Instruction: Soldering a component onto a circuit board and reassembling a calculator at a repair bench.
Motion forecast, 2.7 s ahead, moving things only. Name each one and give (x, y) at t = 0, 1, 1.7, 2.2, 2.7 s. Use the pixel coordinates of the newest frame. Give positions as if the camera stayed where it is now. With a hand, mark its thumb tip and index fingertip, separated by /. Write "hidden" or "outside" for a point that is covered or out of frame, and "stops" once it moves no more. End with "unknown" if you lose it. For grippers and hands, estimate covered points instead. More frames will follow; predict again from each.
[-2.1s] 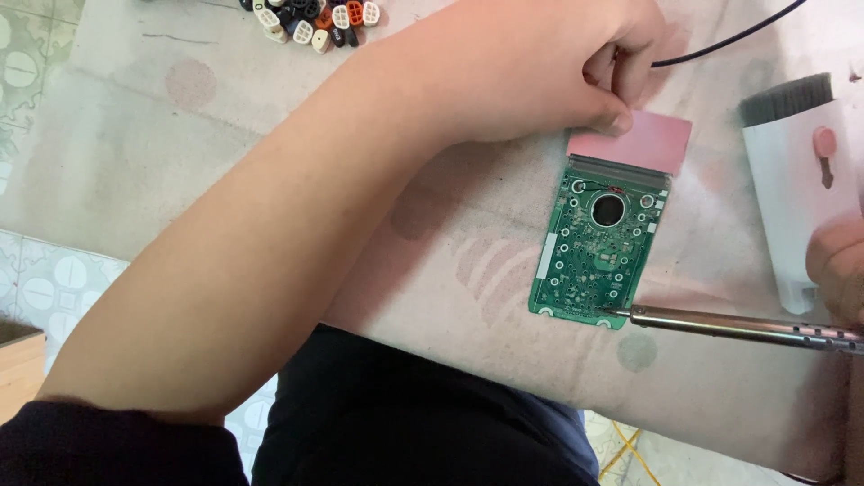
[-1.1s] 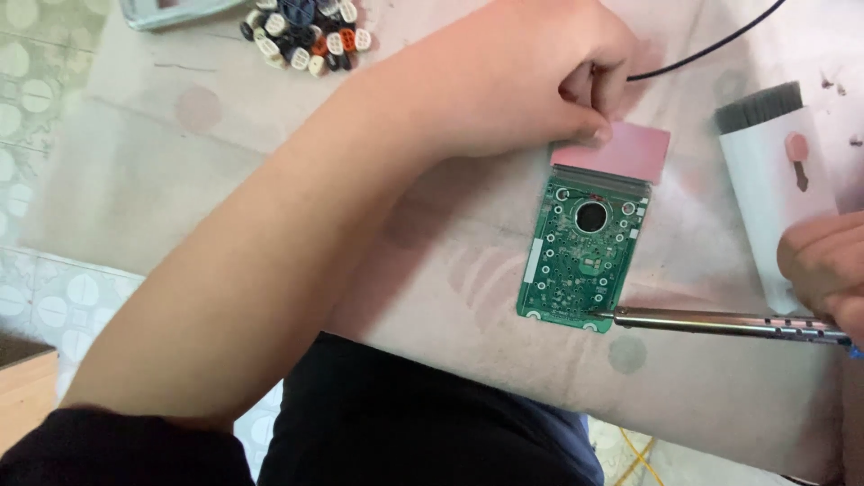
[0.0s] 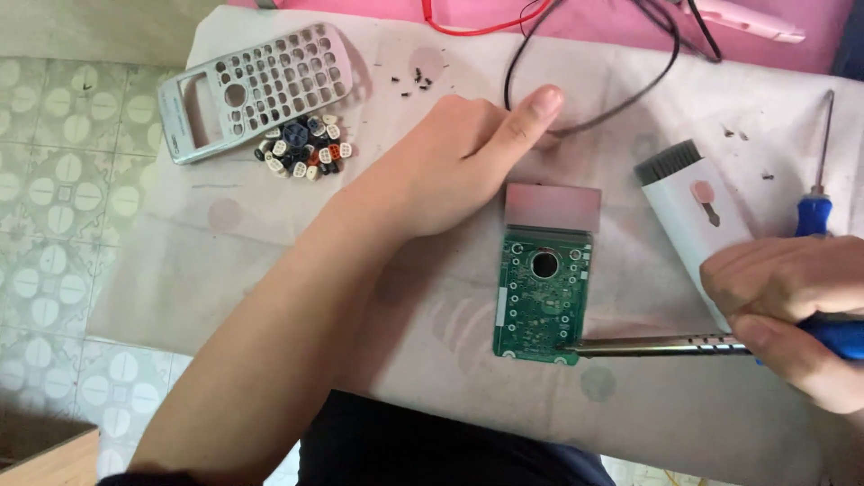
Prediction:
soldering iron with blue handle: (713, 344) (726, 355) stops
green circuit board with attached display: (544, 283) (549, 306) stops
left hand: (556, 100)/(487, 183) (554, 196)/(555, 218) (545, 236)/(550, 237) (535, 266)/(560, 222) (537, 270)/(540, 222)
right hand: (728, 320)/(781, 336) (738, 327)/(820, 349) (739, 330)/(828, 349) (736, 328)/(825, 350) (736, 330)/(816, 349)

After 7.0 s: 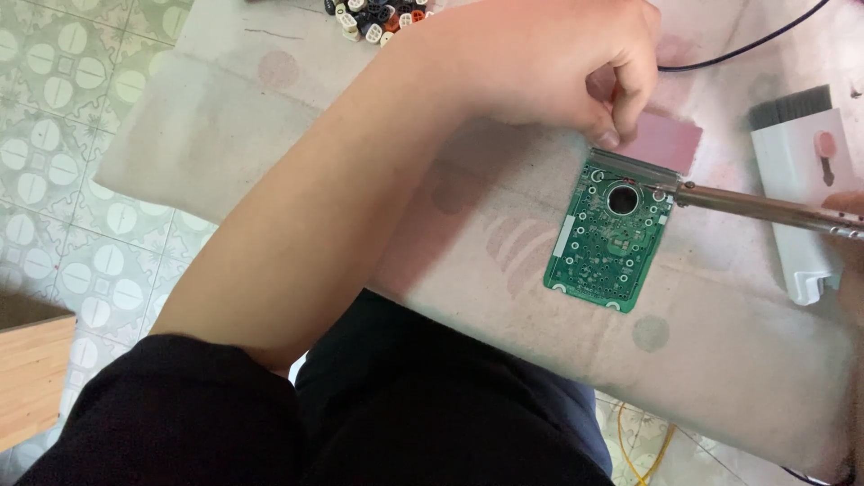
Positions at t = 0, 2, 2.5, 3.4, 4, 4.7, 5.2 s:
soldering iron with blue handle: (840, 225) (842, 239) (832, 241) (802, 249) (814, 240) (837, 244) (835, 255)
left hand: (604, 147)/(601, 154) (610, 154)/(604, 150) (610, 152)/(603, 151) (588, 132)/(598, 154) (602, 146)/(608, 156) (609, 156)/(608, 156) (606, 157)/(607, 159)
right hand: (827, 220)/(824, 209) (852, 222)/(832, 219) unknown

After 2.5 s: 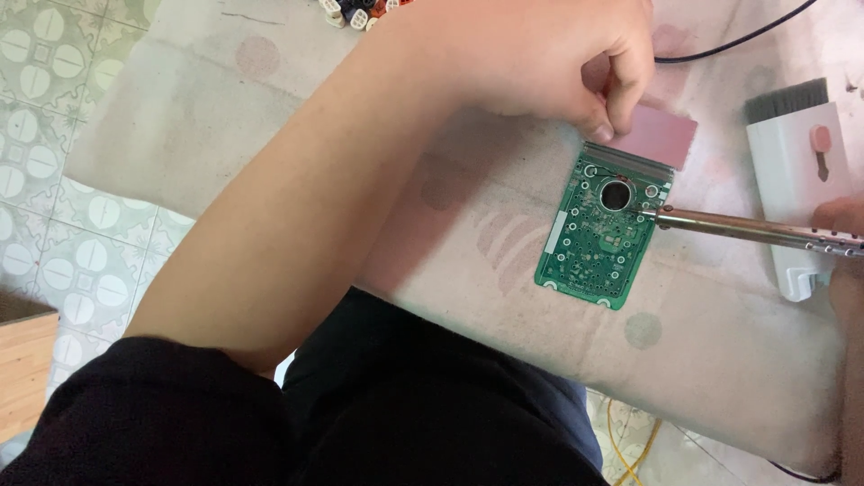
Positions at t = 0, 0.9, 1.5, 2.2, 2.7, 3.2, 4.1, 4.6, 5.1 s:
soldering iron with blue handle: (822, 235) (796, 244) (806, 234) (826, 238) (825, 250) (797, 240) (827, 243) (798, 227) (828, 231)
left hand: (606, 145)/(599, 144) (584, 124)/(594, 147) (597, 139)/(603, 149) (605, 149)/(604, 149) (601, 150)/(603, 152) (597, 144)/(600, 152) (602, 145)/(597, 145) (592, 144)/(624, 118) (597, 146)/(615, 122)

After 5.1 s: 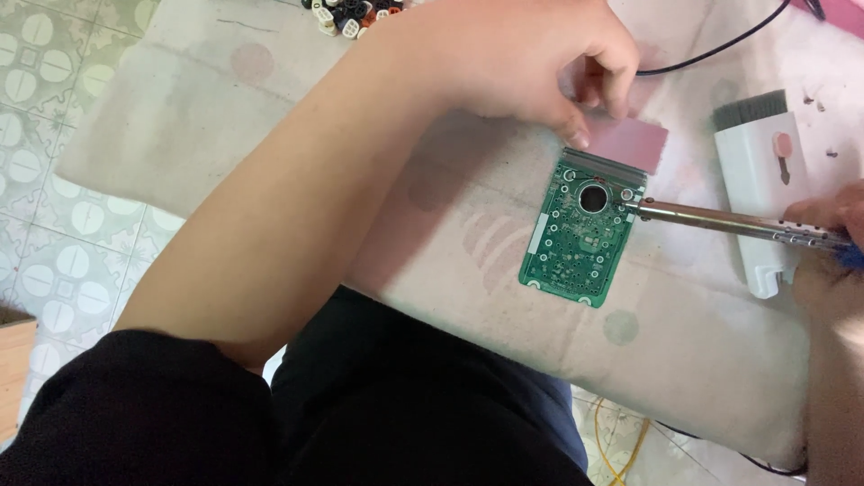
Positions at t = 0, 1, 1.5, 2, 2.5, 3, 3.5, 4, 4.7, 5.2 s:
soldering iron with blue handle: (797, 234) (782, 241) (793, 227) (782, 222) (767, 228) (765, 227) (779, 237) (826, 249) (800, 224) (765, 236)
green circuit board with attached display: (586, 223) (586, 221) (586, 220) (587, 220) (586, 220) (588, 220) (602, 223) (614, 225) (596, 218) (596, 222)
left hand: (579, 148)/(595, 125) (578, 143)/(592, 129) (577, 146)/(588, 125) (580, 145)/(589, 124) (579, 145)/(595, 125) (578, 145)/(594, 126) (599, 149)/(618, 122) (646, 147)/(632, 128) (589, 146)/(608, 118) (590, 146)/(616, 119)
right hand: (858, 206)/(836, 224) (833, 201)/(834, 251) (856, 201)/(850, 229) (805, 218)/(816, 240) (802, 199)/(819, 262) (810, 198)/(794, 260) (817, 201)/(847, 257) outside/(859, 249) (849, 190)/(858, 243) (812, 211)/(859, 259)

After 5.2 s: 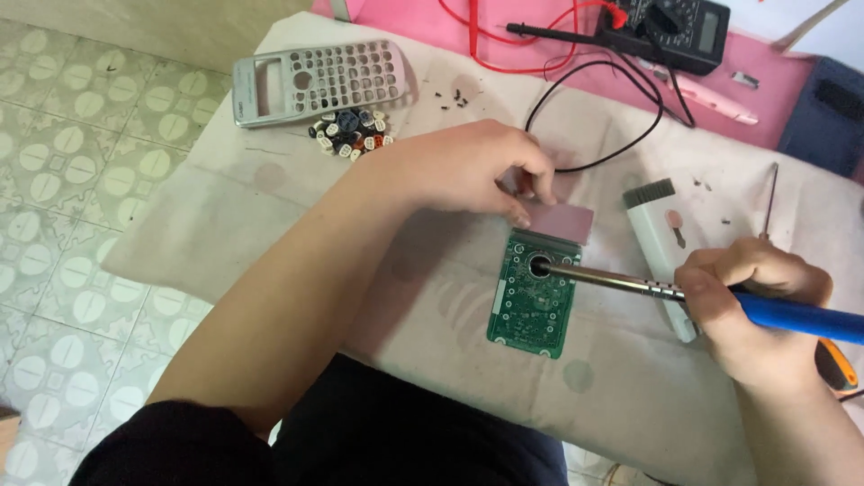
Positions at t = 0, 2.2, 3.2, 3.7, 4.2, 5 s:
soldering iron with blue handle: (661, 290) (684, 294) (692, 283) (695, 271) (669, 281) (699, 280)
green circuit board with attached display: (536, 286) (555, 274) (541, 275) stops
left hand: (523, 228)/(539, 208) (539, 216)/(554, 196) (523, 216)/(542, 198) stops
right hand: (688, 270)/(726, 304) (696, 273)/(695, 308) (727, 254)/(747, 290) (726, 244)/(742, 283) (697, 261)/(722, 292) (735, 250)/(754, 284)

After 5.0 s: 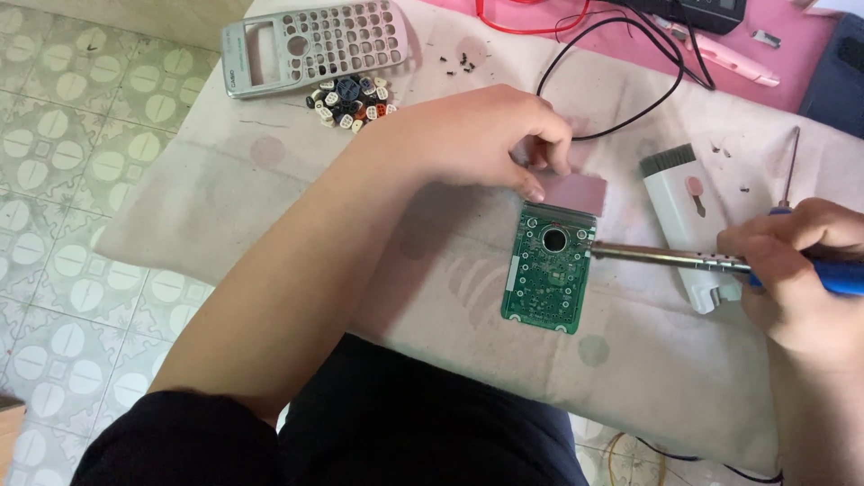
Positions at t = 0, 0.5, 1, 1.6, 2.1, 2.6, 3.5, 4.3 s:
soldering iron with blue handle: (713, 262) (715, 259) (720, 254) (714, 250) (694, 262) (683, 274) (680, 265) (654, 268)
right hand: (750, 232)/(768, 265) (753, 236)/(771, 268) (760, 230)/(794, 265) (751, 226)/(777, 261) (734, 232)/(781, 272) (708, 254)/(749, 281) (707, 243)/(736, 269) (671, 281)/(686, 266)

